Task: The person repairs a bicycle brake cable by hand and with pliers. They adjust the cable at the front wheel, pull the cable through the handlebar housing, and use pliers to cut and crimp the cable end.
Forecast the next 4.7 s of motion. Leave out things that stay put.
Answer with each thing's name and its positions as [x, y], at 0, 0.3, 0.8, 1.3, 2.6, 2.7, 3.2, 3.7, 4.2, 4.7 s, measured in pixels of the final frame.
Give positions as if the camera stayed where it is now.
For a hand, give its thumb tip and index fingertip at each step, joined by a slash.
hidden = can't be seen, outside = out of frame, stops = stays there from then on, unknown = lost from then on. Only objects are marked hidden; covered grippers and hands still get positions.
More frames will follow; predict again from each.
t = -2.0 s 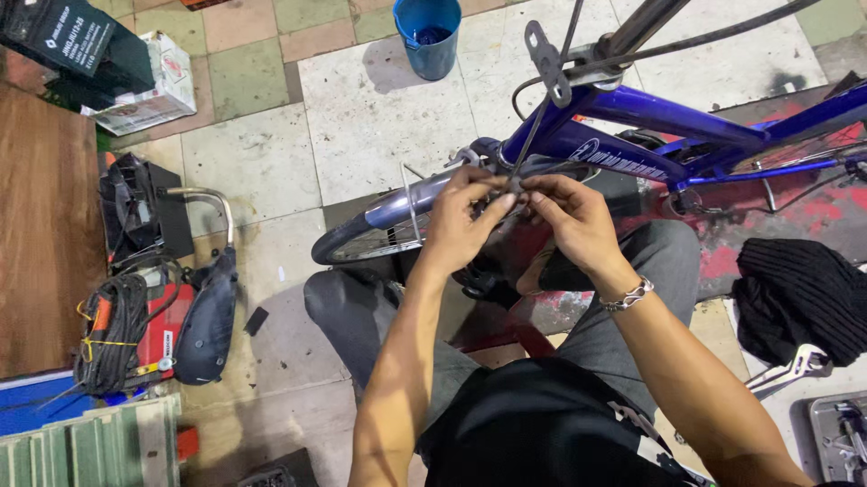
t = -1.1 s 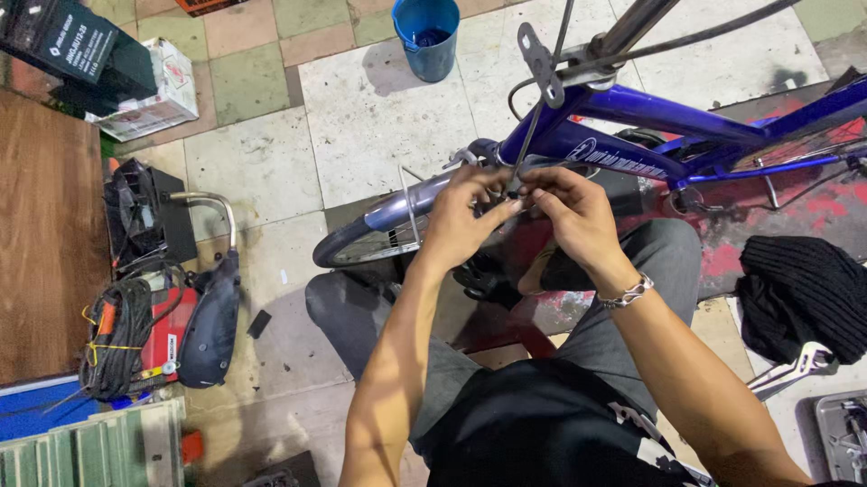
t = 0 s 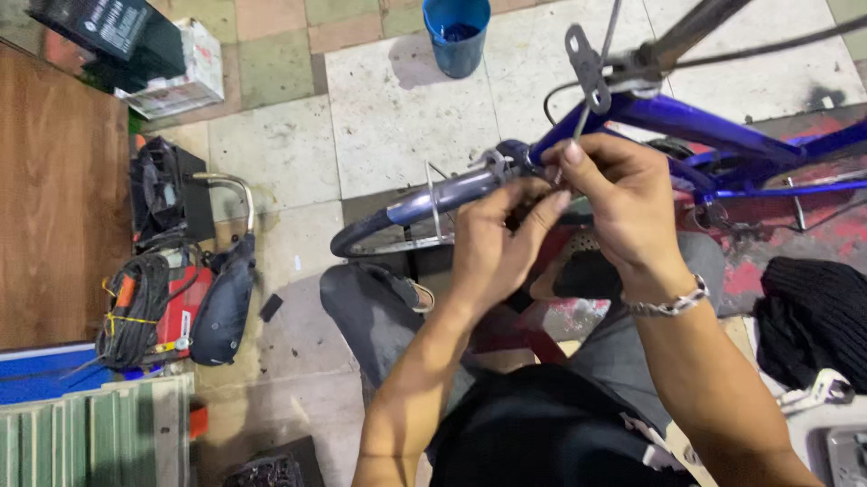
small metal cable clamp bolt: [553, 189] [533, 229] [529, 275] [526, 313] [524, 313] [524, 313] [528, 307] [612, 304] [689, 329] [704, 336]
grey brake cable: [581, 122] [569, 129] [562, 136] [562, 136] [562, 136] [562, 136] [562, 136] hidden hidden hidden
left hand: [561, 197]/[556, 192] [537, 236]/[529, 252] [479, 325]/[483, 306] [525, 322]/[520, 304] [529, 333]/[525, 308] [524, 333]/[521, 310] [526, 309]/[524, 327] [621, 308]/[611, 304] [686, 336]/[683, 320] [713, 343]/[710, 326]
right hand: [565, 151]/[549, 157] [560, 155]/[545, 170] [590, 209]/[601, 186] [542, 310]/[538, 334] [537, 316]/[534, 350] [534, 317]/[530, 349] [532, 311]/[535, 329] [617, 306]/[598, 337] [699, 334]/[670, 339] [707, 339]/[681, 335]

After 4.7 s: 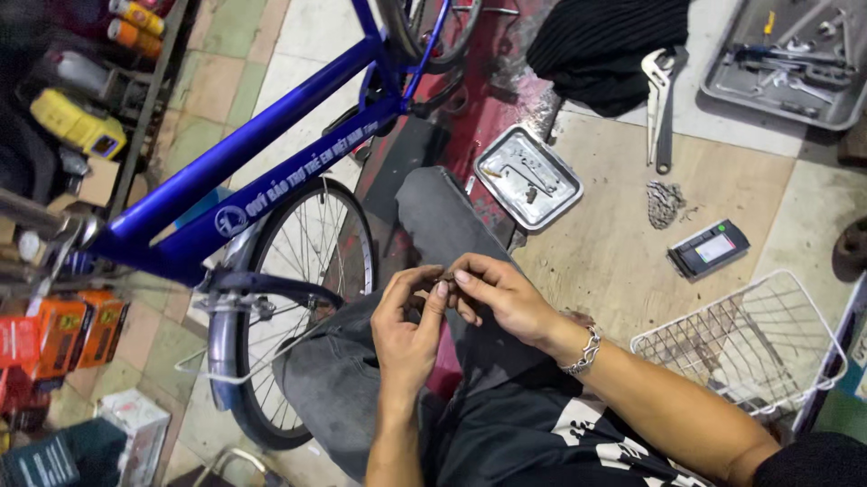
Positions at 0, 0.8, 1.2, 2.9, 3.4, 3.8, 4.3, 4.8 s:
red and black pliers: hidden hidden hidden hidden outside hidden [576, 270] [526, 304]
left hand: [444, 285]/[439, 270] [310, 309]/[304, 302] [258, 313]/[253, 306] outside outside outside [550, 307]/[550, 309] [507, 308]/[501, 313]
right hand: [458, 272]/[448, 286] [434, 314]/[430, 319] [422, 321]/[422, 327] unknown

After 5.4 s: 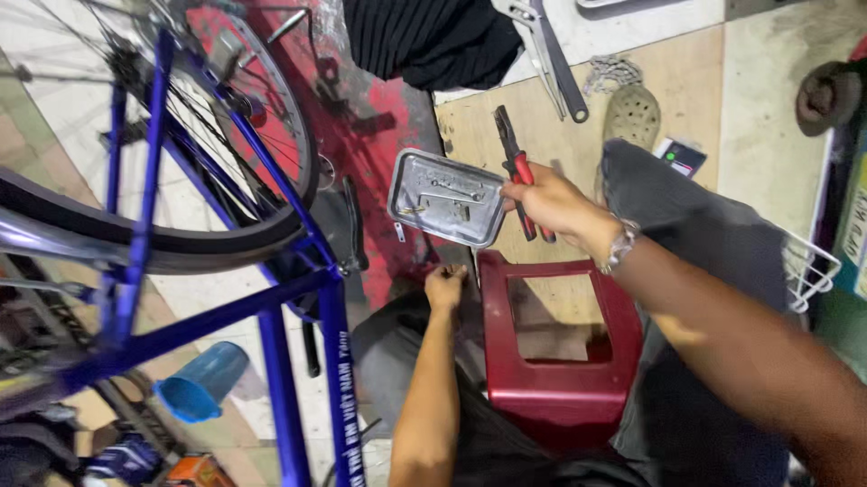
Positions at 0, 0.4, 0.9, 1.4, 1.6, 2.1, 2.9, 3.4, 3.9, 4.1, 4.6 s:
red and black pliers: [519, 168] [517, 116] [530, 119] [488, 162] [536, 204] [550, 298] [529, 288] [511, 291] [498, 300] [500, 303] [500, 307]
small metal cable clamp bolt: hidden hidden hidden hidden [442, 235] [433, 316] [456, 335] [453, 331] [448, 339] [448, 339] [462, 344]
small silver wrench: [451, 191] [451, 191] [472, 180] [413, 194] [409, 242] [429, 379] [418, 347] [414, 339] [398, 341] [397, 343] [405, 348]
left hand: [465, 263]/[456, 266] [475, 197]/[474, 202] [476, 180]/[472, 195] [450, 203]/[459, 210] [428, 260]/[444, 232] [421, 326]/[433, 302] [438, 342]/[445, 326] [443, 344]/[437, 323] [440, 348]/[430, 329] [440, 348]/[431, 331] [437, 371]/[432, 338]
right hand: [501, 182]/[499, 188] [508, 136]/[513, 137] [517, 140]/[536, 151] [466, 194]/[474, 189] [500, 238]/[500, 218] [499, 322]/[501, 298] [500, 290]/[496, 283] [491, 286]/[485, 285] [483, 289]/[473, 290] [482, 291]/[471, 293] [487, 299]/[473, 301]

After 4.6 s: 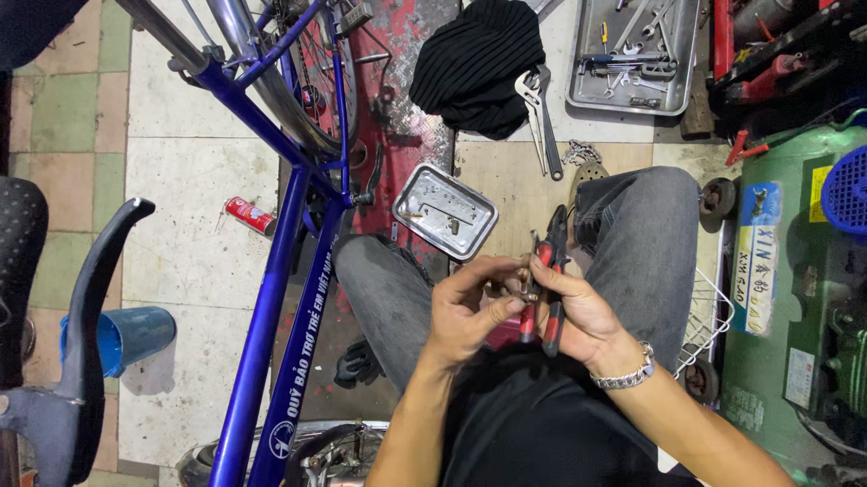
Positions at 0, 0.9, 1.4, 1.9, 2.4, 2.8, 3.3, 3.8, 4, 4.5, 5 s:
red and black pliers: [549, 271] [534, 298] [562, 295] [582, 272] [588, 280] [591, 270] [584, 270] [576, 271] [573, 272] [558, 332] [544, 334]
small metal cable clamp bolt: [526, 292] [522, 290] [519, 289] [526, 284] [529, 287] [532, 284] [528, 283] [528, 288] [523, 287] [506, 275] [500, 270]
left hand: [520, 303]/[517, 276] [536, 372]/[556, 329] [516, 294]/[513, 259] [516, 304]/[525, 262] [519, 299]/[524, 272] [522, 296]/[523, 275] [524, 293]/[522, 267] [523, 293]/[540, 266] [520, 291]/[528, 268] [507, 283]/[513, 262] [497, 278]/[507, 257]
right hand: [539, 263]/[524, 266] [531, 306]/[513, 309] [534, 307]/[522, 308] [534, 299]/[534, 275] [535, 306]/[541, 281] [543, 299]/[543, 275] [537, 299]/[536, 269] [533, 298]/[532, 261] [535, 299]/[530, 265] [547, 340]/[520, 345] [540, 346]/[507, 351]

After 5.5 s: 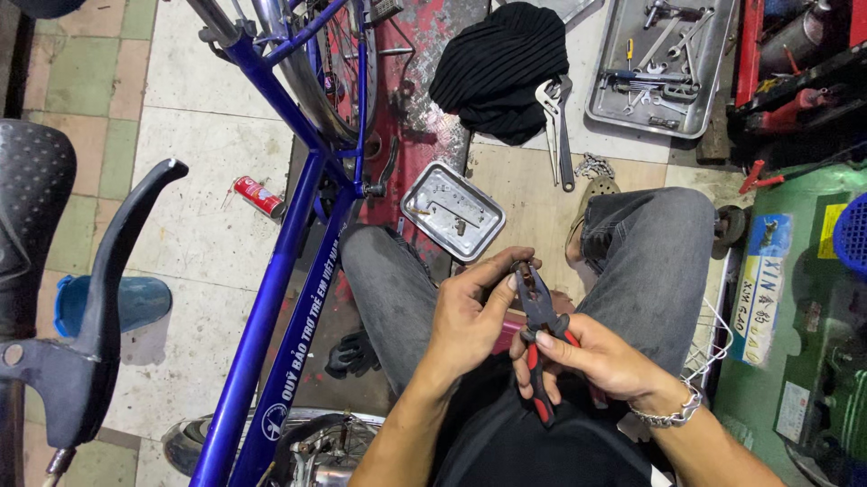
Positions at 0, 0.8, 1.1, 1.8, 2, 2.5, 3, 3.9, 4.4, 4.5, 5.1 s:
red and black pliers: [545, 329] [541, 335] [538, 336] [542, 340] [544, 343] [541, 346] stops
small metal cable clamp bolt: [520, 269] [525, 275] [525, 275] [530, 280] [530, 286] [529, 295] [526, 296] [523, 301] [520, 297] [513, 290] [502, 285]
left hand: [514, 277]/[526, 253] [519, 286]/[527, 260] [519, 288]/[527, 260] [522, 296]/[524, 261] [517, 302]/[522, 272] [513, 315]/[513, 290] [510, 313]/[508, 291] [510, 319]/[507, 297] [505, 293]/[521, 299] stops
right hand: [542, 340]/[518, 357] [531, 349]/[513, 358] [530, 350]/[509, 362] [526, 358]/[527, 377] [526, 362]/[529, 378] [516, 368]/[524, 386] [521, 376]/[525, 390] [515, 382]/[526, 397] [528, 385]/[531, 398] [535, 377]/[512, 390] [545, 389]/[515, 392]

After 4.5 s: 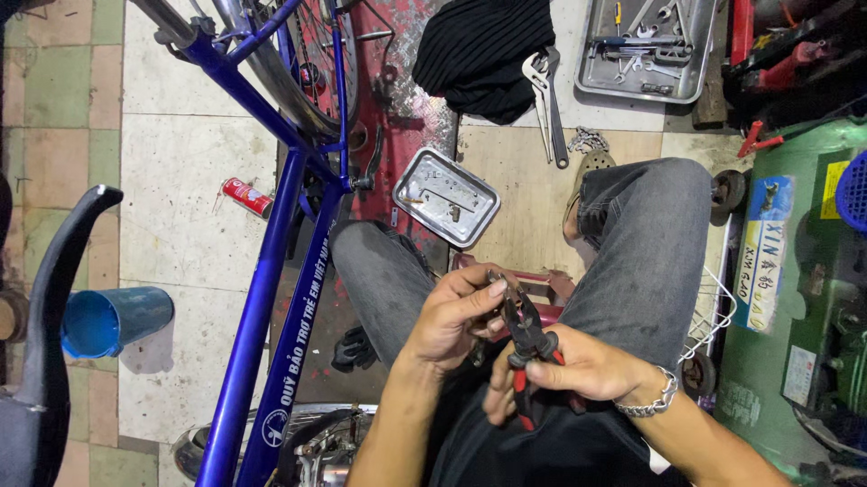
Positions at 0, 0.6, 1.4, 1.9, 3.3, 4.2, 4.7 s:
red and black pliers: [532, 345] [530, 342] [523, 337] [527, 333] [586, 318] [571, 307] [543, 310]
small metal cable clamp bolt: [507, 284] [496, 279] [485, 267] [488, 267] [539, 314] [515, 308] [498, 306]
small silver wrench: [480, 349] [490, 349] [483, 337] [486, 336] [526, 309] [476, 301] [482, 304]
left hand: [497, 286]/[513, 290] [498, 290]/[514, 287] [489, 278]/[504, 277] [489, 277]/[503, 280] [515, 310]/[533, 291] [496, 312]/[493, 302] [481, 310]/[479, 303]
right hand: [530, 373]/[506, 385] [540, 385]/[509, 387] [536, 362]/[486, 366] [535, 365]/[488, 365] [605, 327]/[577, 291] [602, 318]/[560, 278] [579, 319]/[553, 296]

